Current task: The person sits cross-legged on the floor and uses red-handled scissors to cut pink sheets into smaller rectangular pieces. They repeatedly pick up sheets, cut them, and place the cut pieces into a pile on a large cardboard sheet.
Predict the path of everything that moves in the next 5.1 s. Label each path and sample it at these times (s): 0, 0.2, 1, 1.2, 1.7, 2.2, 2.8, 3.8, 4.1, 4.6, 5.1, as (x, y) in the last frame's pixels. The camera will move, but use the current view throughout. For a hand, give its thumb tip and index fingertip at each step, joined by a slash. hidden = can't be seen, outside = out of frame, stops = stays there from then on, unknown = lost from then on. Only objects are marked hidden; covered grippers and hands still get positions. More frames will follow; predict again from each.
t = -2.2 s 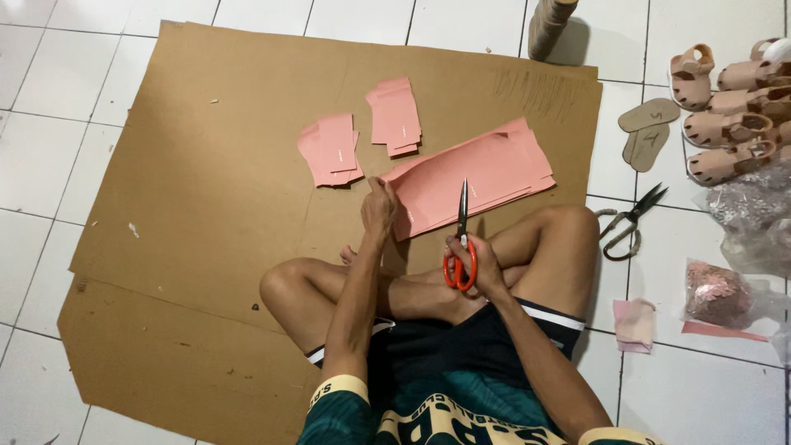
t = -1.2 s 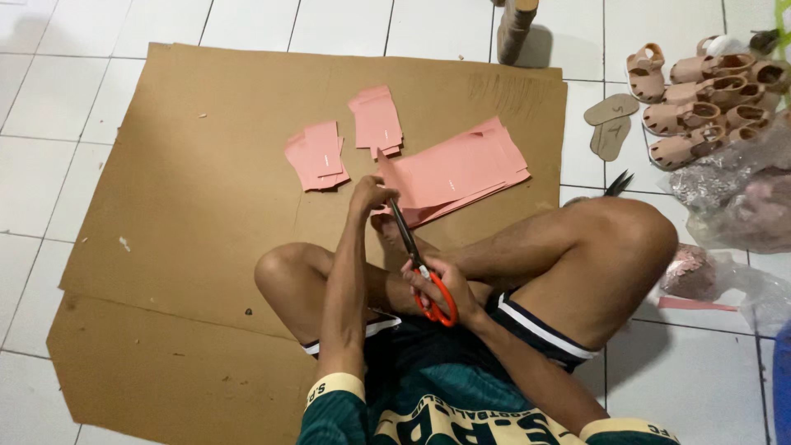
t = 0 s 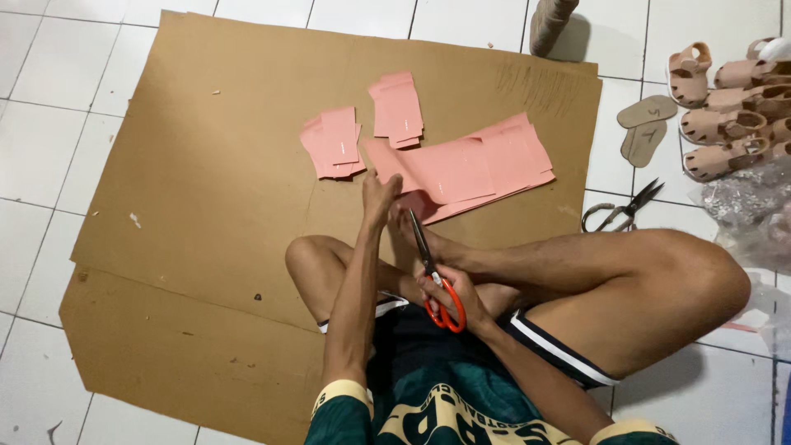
red-handled scissors: (431, 274) (450, 264) (531, 337) (525, 350) (512, 297) (506, 299) (499, 271) (509, 293) (533, 307) (527, 347) (519, 312)
stapled pink sheet: (433, 171) (434, 157) (527, 222) (504, 208) (510, 211) (508, 214) (511, 217) (528, 209) (526, 214) (526, 220) (517, 225)
left hand: (398, 174)/(387, 168) (436, 158)/(431, 156) (490, 247)/(486, 244) (479, 247)/(476, 249) (482, 236)/(475, 236) (478, 224)/(472, 216) (477, 239)/(470, 227) (449, 169)/(418, 157) (492, 234)/(482, 215) (486, 237)/(483, 221) (486, 246)/(482, 229)
right hand: (420, 281)/(419, 283) (441, 265)/(434, 263) (526, 334)/(518, 332) (519, 348)/(511, 356) (501, 289)/(493, 291) (495, 293)/(502, 321) (491, 267)/(485, 283) (505, 284)/(494, 295) (521, 302)/(517, 309) (526, 337)/(509, 350) (511, 309)/(499, 311)

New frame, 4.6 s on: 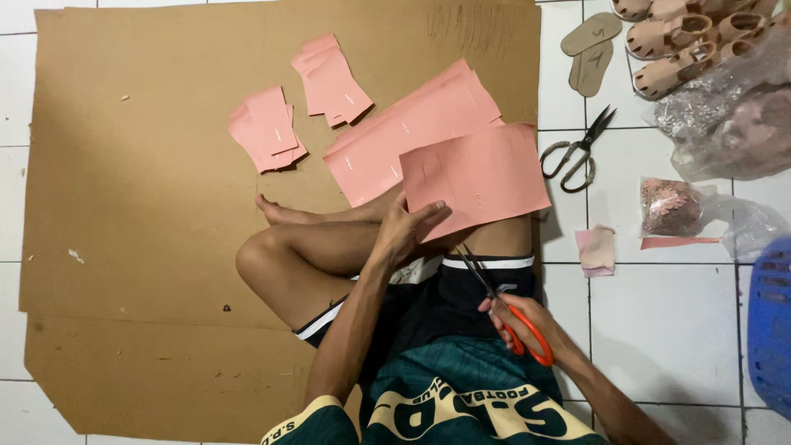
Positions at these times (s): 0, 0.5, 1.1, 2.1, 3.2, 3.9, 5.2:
red-handled scissors: (501, 305) (485, 275) (487, 258) (478, 264) (465, 234) (473, 221) (508, 281)
stapled pink sheet: (476, 180) (466, 188) (466, 176) (459, 180) (463, 187) (481, 179) (462, 160)
cut pink piece: hidden hidden hidden hidden hidden (301, 137) (272, 122)
left hand: (439, 205)/(435, 188) (440, 216)/(435, 197) (443, 199)/(435, 180) (432, 206)/(424, 190) (431, 195)/(428, 192) (293, 156)/(288, 150) (458, 180)/(457, 180)
right hand: (497, 297)/(484, 312) (476, 274)/(466, 276) (481, 253)/(468, 265) (466, 260)/(472, 281) (451, 234)/(454, 247) (469, 213)/(462, 232) (510, 271)/(492, 287)

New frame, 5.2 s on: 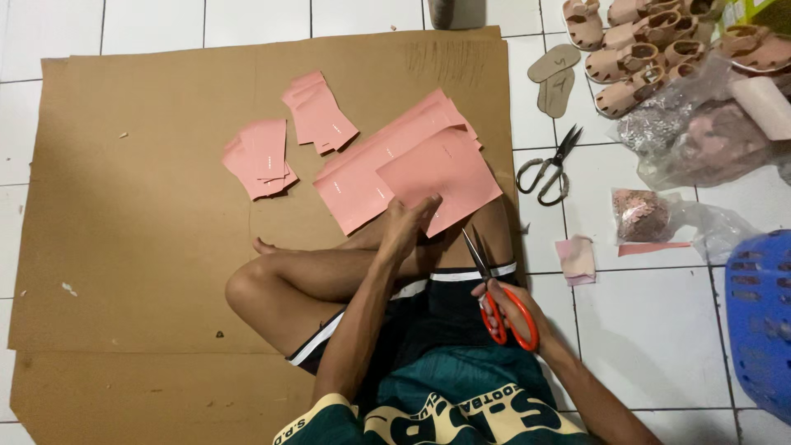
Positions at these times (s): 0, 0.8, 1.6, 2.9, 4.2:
red-handled scissors: (492, 290) (475, 273) (468, 257) (481, 240) (452, 225)
stapled pink sheet: (441, 178) (434, 195) (442, 213) (456, 203) (247, 147)
left hand: (439, 196)/(438, 197) (427, 204)/(427, 199) (428, 211)/(421, 201) (417, 154)/(393, 125) (302, 164)/(280, 148)
right hand: (493, 280)/(478, 298) (461, 269)/(473, 291) (454, 253)/(462, 274) (487, 230)/(467, 244) (447, 219)/(438, 231)

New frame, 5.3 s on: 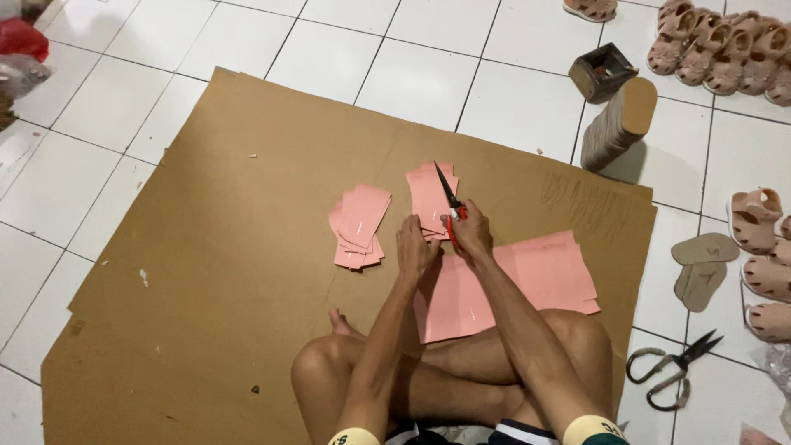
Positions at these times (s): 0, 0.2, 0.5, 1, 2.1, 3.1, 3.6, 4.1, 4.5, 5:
red-handled scissors: (454, 208) (448, 197) (465, 211) (528, 318) outside outside stops
stapled pink sheet: (513, 282) (513, 282) (513, 282) (506, 285) (554, 361) (538, 354) (536, 360) (548, 352) (545, 353) (551, 346)
small pink and white cloth: outside outside outside outside outside (584, 342) (570, 323) (547, 399) outside (501, 385)
left hand: (434, 233)/(414, 208) (432, 235)/(418, 207) (433, 264)/(419, 244) (443, 281)/(443, 274) (500, 339)/(505, 339) (516, 356)/(515, 359) (511, 354)/(517, 351) (496, 341)/(513, 338) (489, 333)/(512, 333) (487, 334)/(516, 340)
right hand: (444, 217)/(454, 209) (440, 208)/(453, 199) (456, 218)/(462, 213) (502, 290)/(505, 282) outside (592, 364)/(591, 351) (580, 326)/(578, 321) (560, 408)/(552, 393) outside/(505, 442) (508, 387)/(500, 365)

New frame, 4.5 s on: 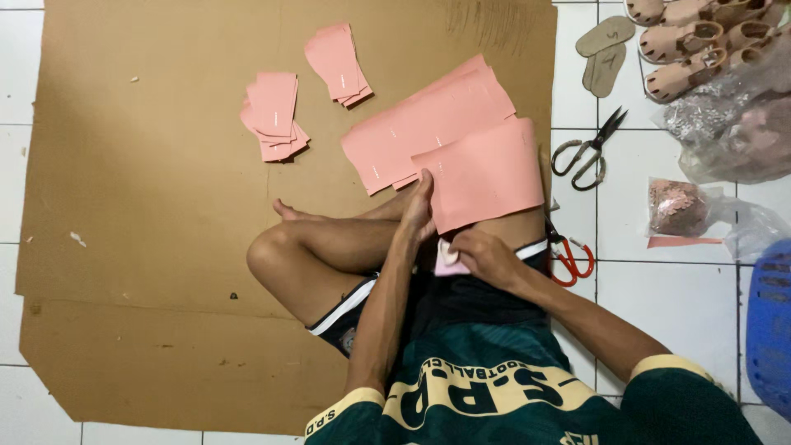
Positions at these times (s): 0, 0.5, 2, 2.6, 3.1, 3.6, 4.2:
red-handled scissors: (564, 250) (564, 250) (573, 282) (511, 266) (502, 250) (489, 240) (475, 230)
stapled pink sheet: (480, 176) (482, 167) (474, 169) (474, 174) (473, 178) (479, 181) (501, 171)
small pink and white cloth: (450, 257) (436, 201) (612, 163) stops
left hand: (424, 172)/(447, 168) (423, 174)/(452, 173) (444, 190)/(440, 194) (438, 201)/(434, 182) (441, 205)/(437, 194) (433, 191)/(428, 184) (414, 197)/(414, 201)
right hand: (459, 252)/(452, 248) (446, 206)/(435, 190) (541, 278)/(538, 282) (476, 253)/(467, 264) (468, 239)/(468, 261) (457, 233)/(463, 253) (456, 216)/(459, 242)

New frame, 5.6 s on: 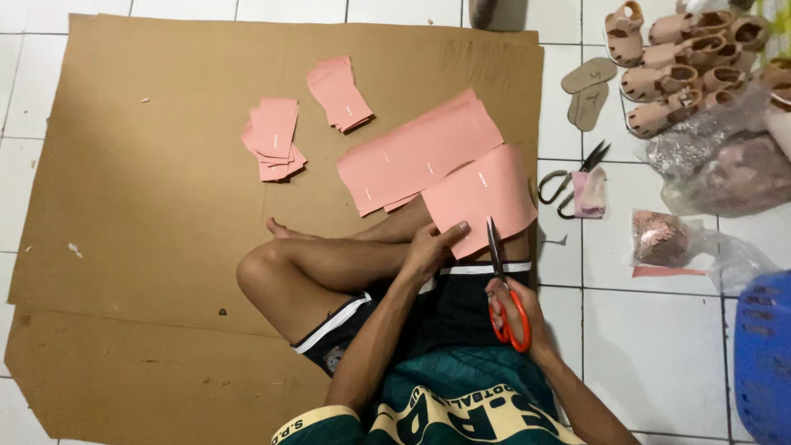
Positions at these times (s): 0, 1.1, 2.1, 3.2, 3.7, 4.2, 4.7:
red-handled scissors: (501, 284) (478, 286) (472, 266) (486, 252) (491, 262) (483, 298) (483, 298)
stapled pink sheet: (482, 199) (466, 206) (472, 213) (489, 207) (493, 203) (490, 199) (491, 186)
small pink and white cloth: (590, 193) (590, 193) (590, 193) (590, 193) (590, 193) (592, 187) (482, 204)
left hand: (459, 225)/(462, 224) (441, 231)/(438, 216) (445, 233)/(441, 225) (278, 132)/(258, 131) (462, 212)/(459, 215) (458, 205)/(460, 208) (461, 202)/(462, 183)
right hand: (495, 282)/(488, 294) (467, 280)/(462, 294) (462, 257)/(462, 282) (485, 242)/(468, 252) (482, 274)/(507, 253) (561, 207)/(582, 186) (499, 217)/(477, 209)

